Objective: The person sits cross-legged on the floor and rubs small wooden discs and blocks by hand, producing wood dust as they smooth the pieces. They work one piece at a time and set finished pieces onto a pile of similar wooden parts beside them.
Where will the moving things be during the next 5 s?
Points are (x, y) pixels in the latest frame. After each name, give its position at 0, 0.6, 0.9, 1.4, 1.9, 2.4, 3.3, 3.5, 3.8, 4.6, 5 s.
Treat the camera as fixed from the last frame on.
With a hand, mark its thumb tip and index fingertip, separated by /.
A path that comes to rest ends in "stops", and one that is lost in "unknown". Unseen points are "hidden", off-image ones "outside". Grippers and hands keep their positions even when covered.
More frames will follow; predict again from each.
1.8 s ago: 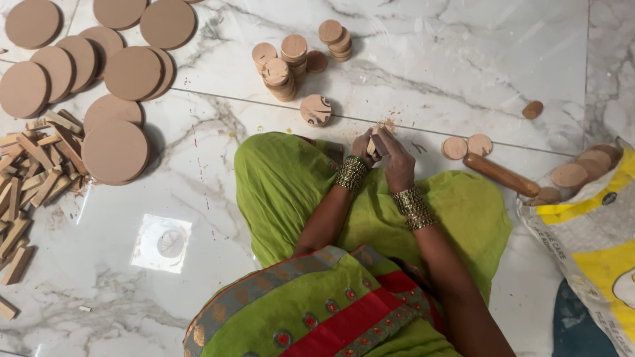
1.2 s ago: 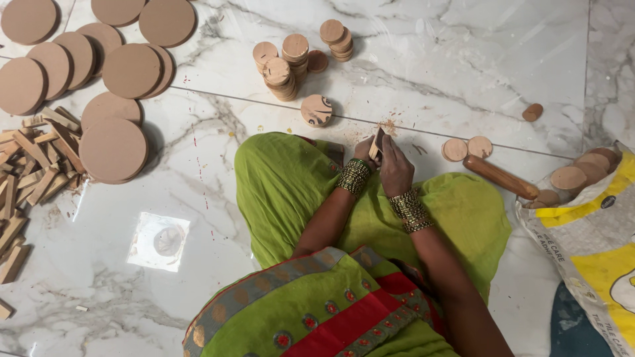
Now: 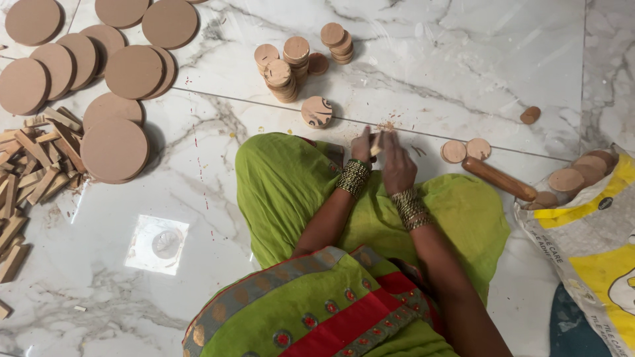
piece of sandpaper: (383, 141) (386, 139) (381, 143) (385, 140) (389, 137) (369, 149) (381, 140) (371, 148) (383, 142) stops
left hand: (368, 117)/(381, 130) (367, 119)/(378, 130) (364, 122)/(379, 131) (368, 123)/(384, 131) (358, 118)/(388, 124) (338, 122)/(380, 125) (351, 123)/(380, 135) (343, 126)/(375, 128) (351, 125)/(382, 128) stops
right hand: (387, 146)/(388, 128) (392, 146)/(393, 129) (392, 147)/(391, 127) (389, 152)/(389, 129) (394, 148)/(395, 128) (384, 152)/(374, 138) (390, 152)/(386, 134) (384, 151)/(379, 135) (388, 151)/(384, 134) stops

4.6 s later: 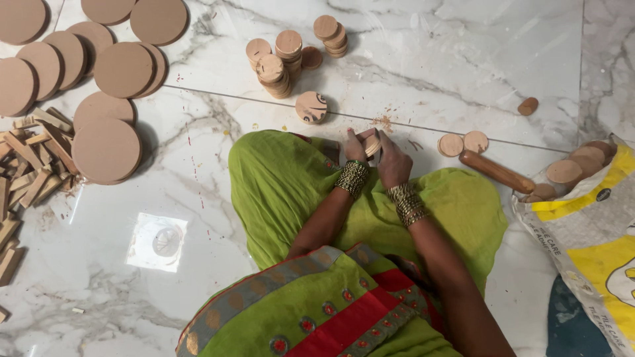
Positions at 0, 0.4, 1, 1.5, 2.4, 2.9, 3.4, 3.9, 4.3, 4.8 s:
small grooved wooden disc: (372, 146) (371, 145) (362, 140) (367, 146) (372, 145) (379, 144) (371, 140) (367, 134) (380, 148) (378, 135)
piece of sandpaper: (378, 136) (378, 135) (367, 137) (373, 134) (379, 144) (394, 143) (393, 143) (379, 138) (390, 141) (386, 138)
left hand: (346, 121)/(369, 130) (348, 117)/(370, 116) (333, 120)/(368, 115) (335, 120)/(370, 126) (341, 126)/(380, 125) (379, 116)/(390, 126) (359, 112)/(376, 127) (351, 113)/(373, 122) (368, 109)/(377, 126) (362, 114)/(380, 134)
right hand: (384, 142)/(379, 126) (386, 144)/(383, 126) (373, 152)/(371, 132) (379, 148)/(379, 128) (384, 144)/(385, 124) (399, 138)/(400, 127) (397, 135)/(395, 125) (373, 150)/(372, 132) (386, 136)/(382, 125) (382, 145)/(385, 130)

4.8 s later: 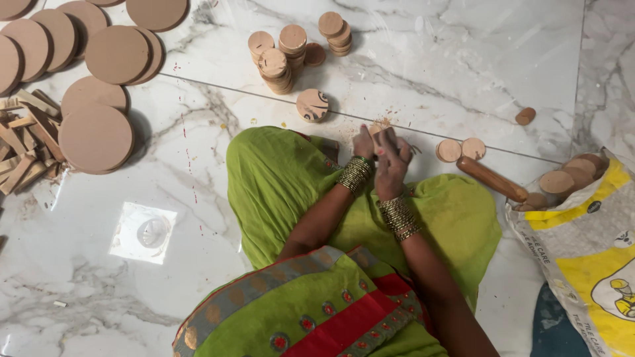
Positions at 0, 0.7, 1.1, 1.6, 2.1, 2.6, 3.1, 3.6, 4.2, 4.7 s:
small grooved wooden disc: (376, 136) (376, 148) (380, 147) (382, 146) (374, 145) (378, 154) (384, 162) (376, 143) (365, 146) (373, 153)
piece of sandpaper: (385, 140) (381, 155) (389, 148) (389, 147) (379, 149) (378, 152) (388, 146) (387, 154) (383, 162) (381, 152)
left hand: (362, 114)/(378, 136) (395, 131)/(387, 123) (367, 121)/(381, 137) (370, 119)/(383, 145) (365, 122)/(381, 141) (362, 124)/(377, 139) (374, 127)/(388, 143) (369, 120)/(380, 114) (354, 117)/(379, 119) (377, 124)/(391, 134)
right hand: (380, 147)/(384, 132) (391, 132)/(390, 122) (398, 129)/(401, 119) (396, 137)/(397, 122) (386, 141)/(385, 123) (388, 140)/(386, 124) (394, 132)/(385, 128) (394, 132)/(381, 124) (384, 139)/(370, 137) (381, 139)/(382, 130)

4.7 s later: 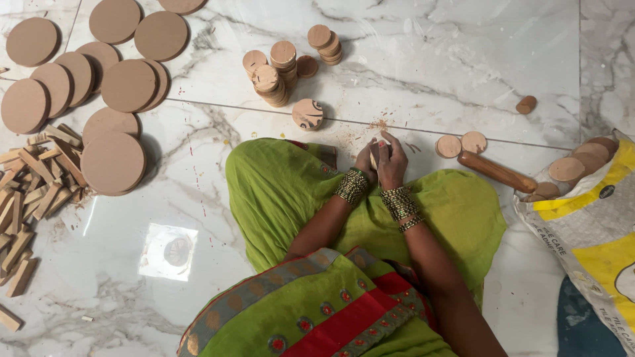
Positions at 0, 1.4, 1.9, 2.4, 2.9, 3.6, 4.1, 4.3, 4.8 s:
small grooved wooden disc: (375, 156) (377, 148) (350, 100) (318, 72) hidden hidden hidden (311, 63) (311, 63)
piece of sandpaper: (383, 154) (417, 151) (437, 145) (437, 154) (435, 161) (433, 161) (430, 162) (439, 162) (505, 175)
left hand: (376, 126)/(392, 135) (363, 116)/(377, 130) (363, 112)/(346, 76) (329, 68)/(324, 60) (311, 62)/(298, 45) (322, 58)/(297, 32) (331, 46)/(314, 31) (356, 70)/(335, 19) (463, 157)/(476, 142)
right hand: (381, 141)/(383, 132) (423, 123)/(413, 122) (442, 120)/(426, 120) (441, 133)/(427, 132) (439, 138)/(424, 136) (436, 140)/(423, 137) (433, 140)/(420, 136) (448, 136)/(432, 134) (523, 157)/(510, 148)

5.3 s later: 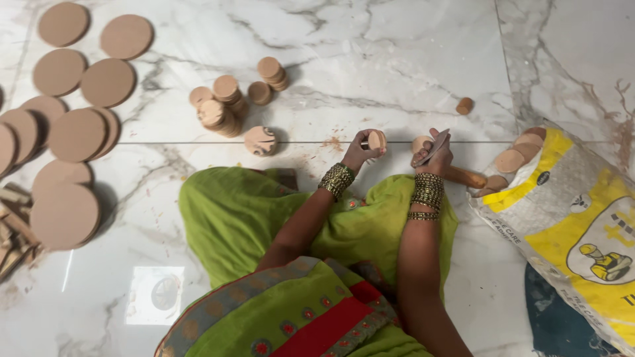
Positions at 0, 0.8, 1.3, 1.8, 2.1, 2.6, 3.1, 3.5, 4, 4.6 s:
small grooved wooden disc: (376, 142) hidden hidden hidden (334, 158) (336, 164) (331, 150) (333, 147) (323, 149) hidden
piece of sandpaper: (433, 148) (346, 145) (339, 146) (336, 144) (335, 143) (334, 148) (351, 155) (352, 152) hidden hidden
left hand: (392, 146)/(380, 123) (327, 119)/(348, 128) (340, 118)/(347, 134) (334, 128)/(349, 136) (328, 133)/(345, 142) (339, 132)/(341, 140) (320, 127)/(338, 129) (323, 129)/(342, 128) (324, 129)/(342, 137) (332, 129)/(342, 141)
right hand: (451, 131)/(431, 126) (349, 138)/(348, 124) (340, 143)/(341, 127) (337, 149)/(333, 136) (329, 129)/(323, 131) (325, 140)/(323, 148) (354, 135)/(340, 132) (343, 147)/(347, 134) (325, 150)/(326, 131) (328, 145)/(325, 130)

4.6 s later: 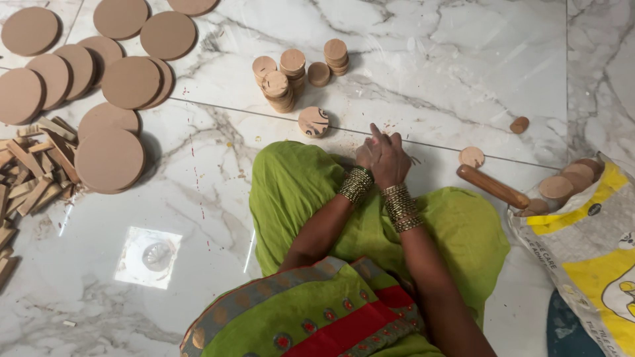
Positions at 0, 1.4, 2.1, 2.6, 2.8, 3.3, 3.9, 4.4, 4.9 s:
small grooved wooden disc: hidden (384, 156) (375, 159) (385, 152) (382, 153) (383, 167) (396, 171) (382, 167) (379, 142)
piece of sandpaper: hidden (381, 137) (372, 143) (393, 149) (387, 153) (393, 148) (400, 143) (385, 146) (424, 144)
left hand: (377, 124)/(384, 138) (373, 125)/(386, 133) (362, 128)/(382, 139) (371, 129)/(391, 141) (395, 138)/(400, 146) (377, 137)/(392, 149) (387, 138)/(396, 156) (375, 138)/(396, 156) (398, 129)/(387, 120)
right hand: (376, 138)/(373, 123) (381, 123)/(371, 121) (377, 136)/(371, 132) (383, 146)/(392, 138) (379, 146)/(389, 139) (376, 135)/(387, 151) (402, 116)/(393, 144) (392, 134)/(381, 137) (422, 128)/(420, 128)

